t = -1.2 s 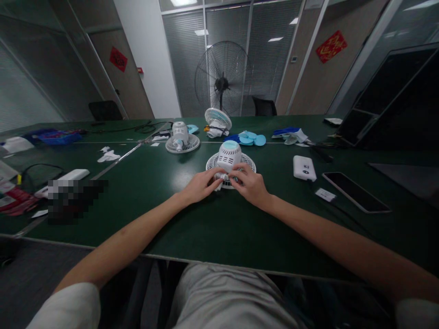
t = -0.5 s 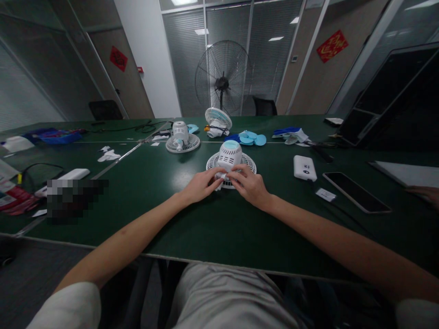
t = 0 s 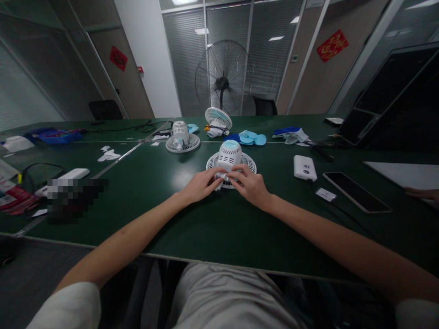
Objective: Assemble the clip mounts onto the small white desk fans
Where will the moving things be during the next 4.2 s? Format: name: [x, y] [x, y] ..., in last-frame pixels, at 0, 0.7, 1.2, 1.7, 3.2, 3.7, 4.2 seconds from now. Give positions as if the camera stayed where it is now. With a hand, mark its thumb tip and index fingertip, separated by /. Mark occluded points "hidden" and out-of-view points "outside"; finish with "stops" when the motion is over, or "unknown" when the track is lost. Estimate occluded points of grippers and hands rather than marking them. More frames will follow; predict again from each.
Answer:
small white desk fan with blue cap: [230, 163] [231, 162] [231, 162] [231, 163] [231, 162] [231, 163] [210, 167]
left hand: [223, 180]/[226, 173] [223, 180]/[226, 173] [223, 180]/[226, 173] [223, 181]/[227, 173] [224, 181]/[228, 174] [224, 181]/[226, 172] [189, 178]/[191, 170]
right hand: [231, 181]/[228, 175] [230, 182]/[228, 176] [229, 182]/[227, 176] [229, 181]/[228, 178] [229, 180]/[230, 184] [232, 179]/[233, 185] [233, 181]/[234, 185]

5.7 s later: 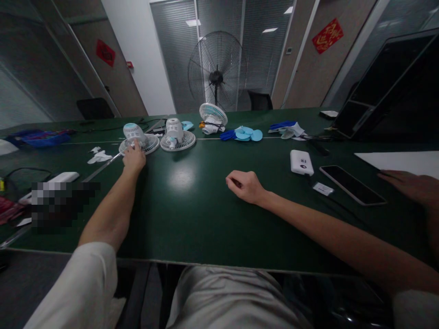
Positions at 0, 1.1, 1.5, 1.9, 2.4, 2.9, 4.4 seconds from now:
small white desk fan without cap: [177, 136] [177, 134] [177, 135] [177, 135] [177, 137] [185, 147] [231, 160]
left hand: [146, 153]/[134, 143] [170, 143]/[172, 138] [174, 141]/[173, 136] [176, 139]/[171, 134] [178, 144]/[178, 144] [191, 156]/[192, 156] [212, 186]/[216, 172]
right hand: [227, 181]/[228, 185] [227, 182]/[228, 186] [226, 182]/[227, 186] [226, 182]/[227, 186] [226, 182]/[227, 186] [226, 181]/[224, 180] [219, 196]/[217, 187]

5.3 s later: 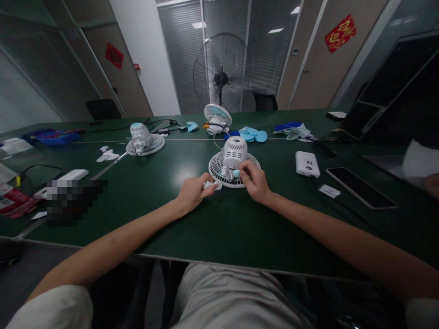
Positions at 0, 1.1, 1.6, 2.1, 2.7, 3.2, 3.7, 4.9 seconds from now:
white plastic clip mount: [212, 186] [223, 186] [222, 181] [225, 184] stops
left hand: [215, 184]/[211, 184] [225, 198]/[223, 188] [224, 190]/[224, 181] [226, 195]/[227, 184] stops
right hand: [240, 172]/[240, 175] [236, 176]/[236, 177] [235, 178]/[234, 180] [239, 170]/[235, 169] [236, 177]/[229, 164] [237, 180]/[227, 160] [232, 185]/[219, 160] [245, 179]/[234, 171]

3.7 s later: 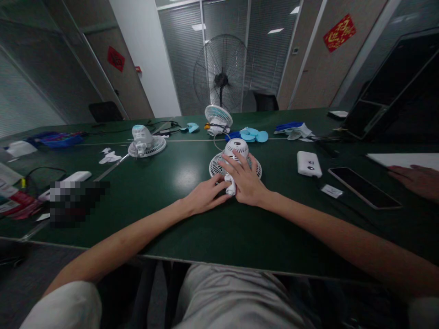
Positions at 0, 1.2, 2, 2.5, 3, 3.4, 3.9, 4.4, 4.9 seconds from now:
small light blue screw knob: hidden [241, 177] [233, 179] [232, 178] [229, 178] stops
right hand: [234, 186]/[220, 161] [246, 180]/[236, 172] [237, 183]/[228, 174] [238, 179]/[229, 173] [235, 179]/[232, 175] [235, 179]/[231, 177] [237, 181]/[230, 172] [235, 180]/[233, 178] [240, 180]/[231, 174]

